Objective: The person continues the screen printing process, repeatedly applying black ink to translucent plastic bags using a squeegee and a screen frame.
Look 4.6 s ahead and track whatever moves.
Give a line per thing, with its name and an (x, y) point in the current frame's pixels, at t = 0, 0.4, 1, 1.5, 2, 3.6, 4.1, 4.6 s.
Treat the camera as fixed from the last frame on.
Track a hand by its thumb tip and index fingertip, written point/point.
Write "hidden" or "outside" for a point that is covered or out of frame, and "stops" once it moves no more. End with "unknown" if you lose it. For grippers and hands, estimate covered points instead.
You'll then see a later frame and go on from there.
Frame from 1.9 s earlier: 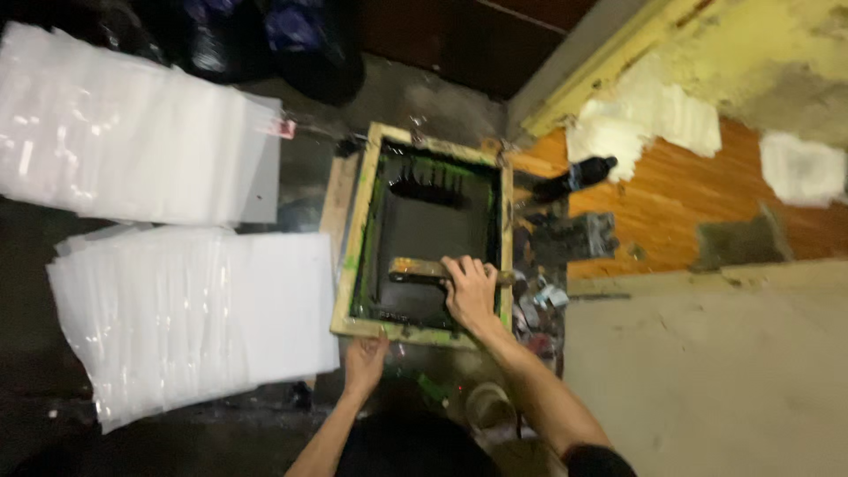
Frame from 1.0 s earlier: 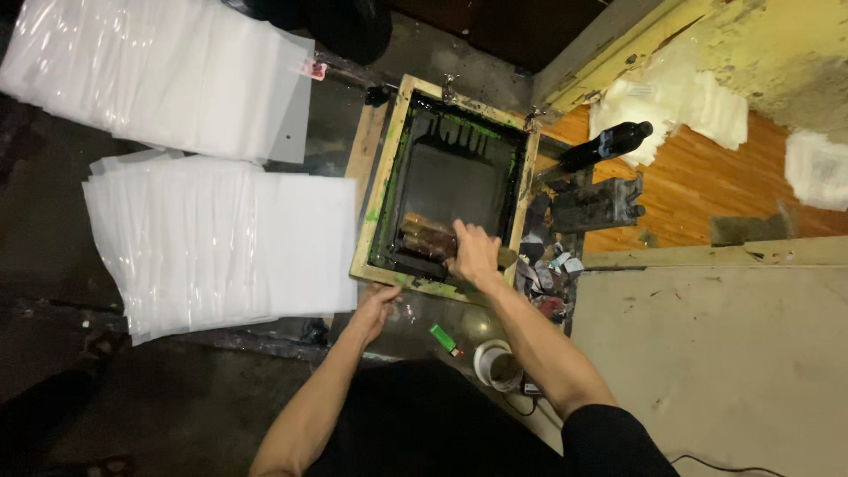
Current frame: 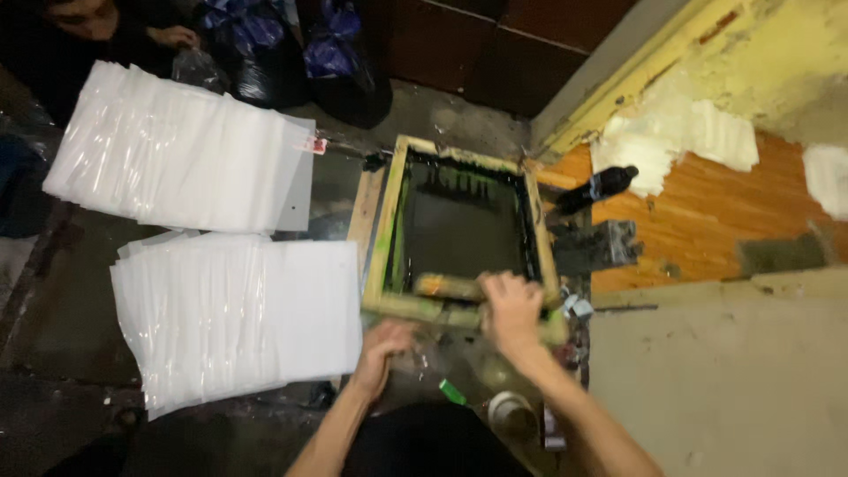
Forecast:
wooden squeegee: (474, 290) (558, 138) (598, 83) (574, 90) (572, 87) (564, 112) (463, 268) (452, 256)
wooden screen printing frame: (461, 236) (510, 180) (535, 147) (529, 152) (526, 146) (513, 163) (446, 239) (446, 240)
translucent plastic bag: hidden (447, 262) (449, 262) (445, 261) (236, 296) hidden hidden hidden
left hand: (407, 345)/(417, 333) (397, 299)/(389, 303) (385, 304)/(376, 304) (393, 297)/(388, 307) (234, 349)/(196, 350) (448, 288)/(432, 266) (400, 346)/(408, 336) (405, 344)/(403, 364)
right hand: (493, 309)/(484, 281) (561, 172)/(578, 128) (579, 109)/(607, 70) (568, 117)/(593, 80) (569, 113)/(594, 81) (563, 136)/(588, 97) (472, 283)/(465, 262) (455, 274)/(456, 244)

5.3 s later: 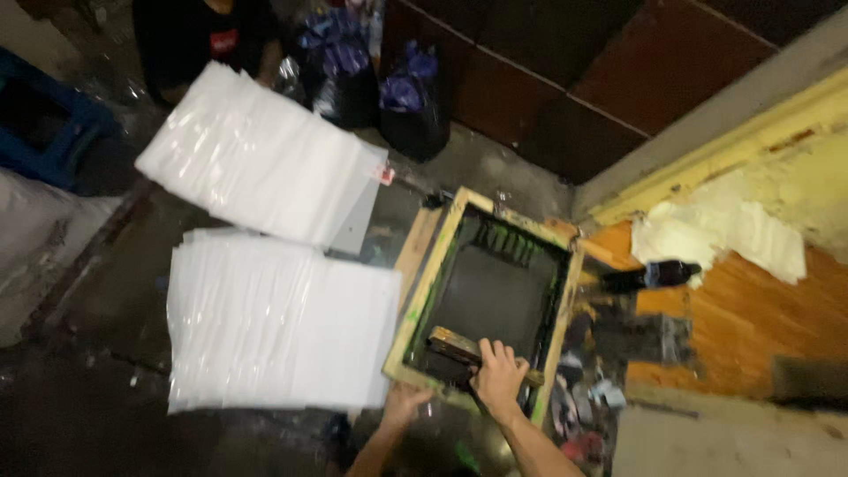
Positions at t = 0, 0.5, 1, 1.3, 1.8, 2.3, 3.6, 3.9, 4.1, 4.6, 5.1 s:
wooden squeegee: (480, 356) (499, 287) (584, 282) (645, 244) (679, 200) (662, 189) (652, 207) (589, 283) (550, 331) (518, 241) (475, 358)
wooden screen printing frame: (490, 302) (485, 304) (529, 277) (563, 256) (600, 226) (616, 225) (581, 233) (552, 265) (533, 286) (489, 294) (483, 295)
translucent plastic bag: hidden hidden (493, 383) (481, 321) (455, 307) (224, 309) (236, 304) (236, 304) (236, 304) hidden hidden
translucent plastic bag: hidden hidden hidden hidden hidden hidden (482, 309) (490, 314) (475, 361) hidden hidden
left hand: (434, 389)/(425, 377) (429, 387)/(423, 358) (512, 356)/(503, 347) (431, 331)/(426, 332) (389, 336)/(388, 342) (140, 369)/(131, 379) (510, 358)/(504, 320) (492, 343)/(483, 316) (437, 349)/(434, 342) (413, 386)/(409, 393) (413, 375)/(410, 379)
right hand: (488, 367)/(483, 347) (493, 298)/(503, 270) (597, 303)/(616, 293) (646, 265)/(662, 254) (651, 215)/(694, 178) (658, 204)/(696, 169) (640, 218)/(674, 206) unknown

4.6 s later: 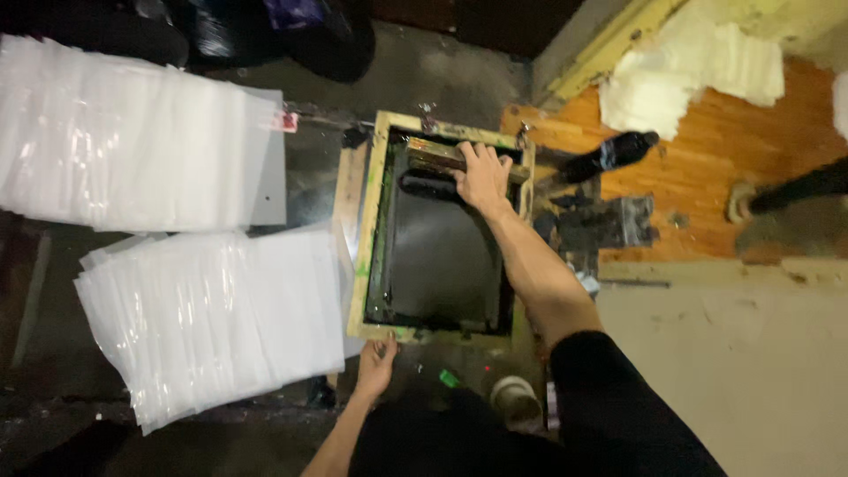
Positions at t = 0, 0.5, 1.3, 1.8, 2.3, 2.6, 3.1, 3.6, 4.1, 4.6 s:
wooden squeegee: (461, 162) (442, 299) (443, 174) (478, 267) (562, 87) (568, 65) (572, 63) (564, 64) (566, 56) (487, 289)
wooden screen printing frame: (444, 228) (439, 231) (434, 228) (453, 221) (506, 166) (519, 147) (523, 140) (505, 145) (499, 140) (455, 225)
translucent plastic bag: hidden hidden hidden hidden (440, 252) (314, 279) (186, 307) (186, 307) hidden hidden
translucent plastic bag: hidden hidden hidden hidden hidden hidden (318, 301) (424, 246) (433, 245) hidden
left hand: (392, 338)/(391, 345) (391, 327)/(390, 330) (385, 335)/(378, 352) (404, 310)/(402, 324) (389, 289)/(383, 297) (272, 330)/(261, 340) (365, 329)/(354, 298) (461, 286)/(459, 252) (471, 289)/(469, 254) (397, 311)/(388, 305)
right hand: (459, 180)/(462, 155) (439, 313)/(441, 287) (442, 197)/(442, 166) (493, 291)/(489, 262) (573, 127)/(591, 80) (568, 99)/(601, 47) (563, 94)/(598, 49) (558, 90)/(591, 46) (557, 79)/(590, 39) (501, 287)/(499, 268)

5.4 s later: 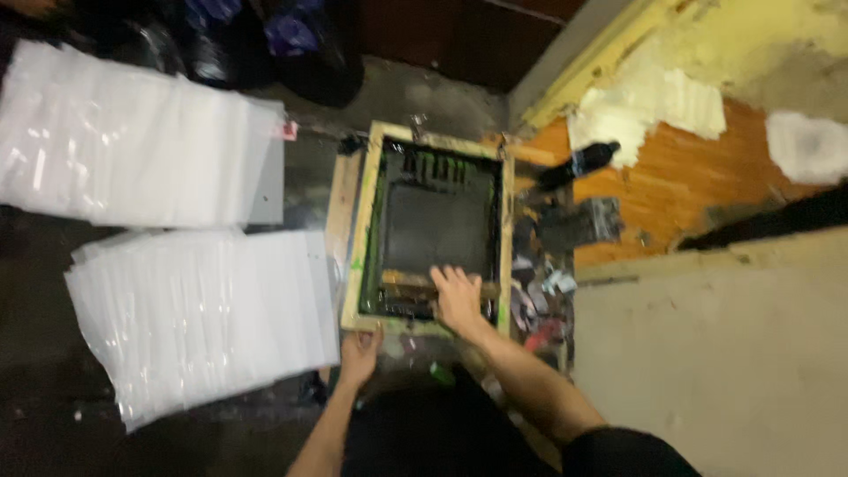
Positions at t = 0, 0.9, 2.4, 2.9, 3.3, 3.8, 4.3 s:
wooden squeegee: (437, 285) (438, 183) (554, 73) (545, 68) (541, 84) (545, 83) (447, 261)
wooden screen printing frame: (431, 228) (428, 233) (520, 142) (514, 148) (499, 144) (501, 144) (431, 229)
translucent plastic bag: hidden hidden hidden (317, 294) (427, 243) (432, 243) hidden
left hand: (380, 325)/(379, 329) (366, 331)/(373, 331) (150, 367)/(118, 379) (347, 316)/(346, 290) (457, 282)/(445, 248) (466, 282)/(452, 247) (378, 327)/(381, 345)
right hand: (437, 303)/(437, 276) (444, 193)/(437, 175) (554, 109)/(579, 67) (548, 115)/(573, 72) (540, 121)/(565, 77) (545, 123)/(566, 80) (447, 267)/(443, 247)

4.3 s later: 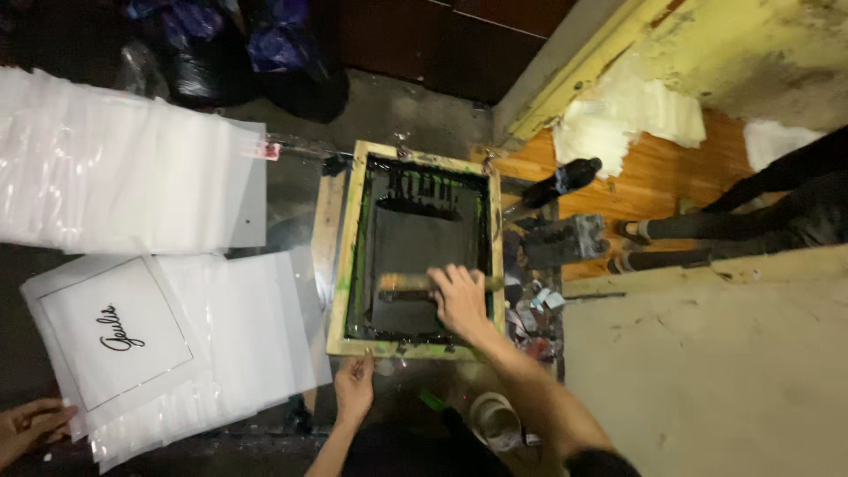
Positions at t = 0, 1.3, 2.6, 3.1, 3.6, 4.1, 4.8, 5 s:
wooden squeegee: (435, 285) (422, 248) (549, 90) (539, 88) (535, 100) (524, 97) (434, 291) (427, 319)
wooden screen printing frame: (419, 252) (415, 249) (492, 160) (510, 144) (494, 169) (487, 162) (422, 250) (422, 249)
translucent plastic bag: hidden hidden (411, 267) (150, 331) (152, 322) hidden hidden hidden
translucent plastic bag: hidden hidden hidden hidden (389, 292) (429, 260) hidden hidden
left hand: (367, 352)/(371, 370) (353, 351)/(354, 353) (352, 319)/(347, 321) (174, 390)/(120, 399) (412, 315)/(413, 291) (456, 303)/(447, 271) (369, 352)/(369, 348) (366, 352)/(368, 351)
right hand: (436, 290)/(431, 271) (423, 268)/(419, 238) (537, 133)/(559, 82) (541, 99)/(570, 67) (530, 127)/(557, 91) (522, 119)/(547, 85) (430, 312)/(430, 280) (425, 332)/(423, 310)

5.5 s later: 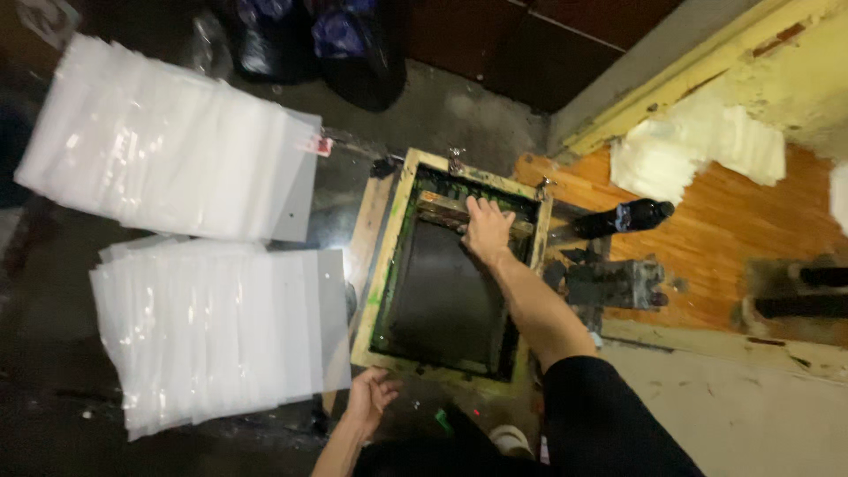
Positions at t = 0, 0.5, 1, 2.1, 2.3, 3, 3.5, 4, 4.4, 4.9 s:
wooden squeegee: (472, 216) (507, 309) (617, 141) (644, 134) (632, 127) (615, 150) (480, 267) (480, 210) (450, 339) (448, 335)
wooden screen printing frame: (454, 272) (491, 261) (551, 202) (575, 196) (569, 196) (552, 209) (458, 269) (460, 273) (454, 272) (456, 262)
translucent plastic bag: hidden hidden (451, 286) (117, 288) (117, 288) (117, 288) (117, 288) (117, 288) (117, 288) hidden
translucent plastic bag: hidden hidden hidden (375, 302) (432, 283) (461, 286) hidden hidden hidden hidden
left hand: (383, 372)/(378, 374) (411, 357)/(402, 347) (393, 319)/(389, 329) (409, 332)/(415, 309) (469, 329)/(468, 295) (489, 325)/(481, 284) (394, 361)/(389, 356) (395, 362)/(393, 364) (394, 360)/(387, 358) (383, 362)/(383, 354)
right hand: (465, 236)/(470, 210) (522, 334)/(524, 304) (618, 181)/(644, 139) (615, 157)/(657, 127) (619, 158)/(659, 126) (607, 193)/(644, 148) (491, 279)/(475, 253) (482, 215)/(474, 198) (448, 355)/(445, 328) (450, 350)/(450, 326)

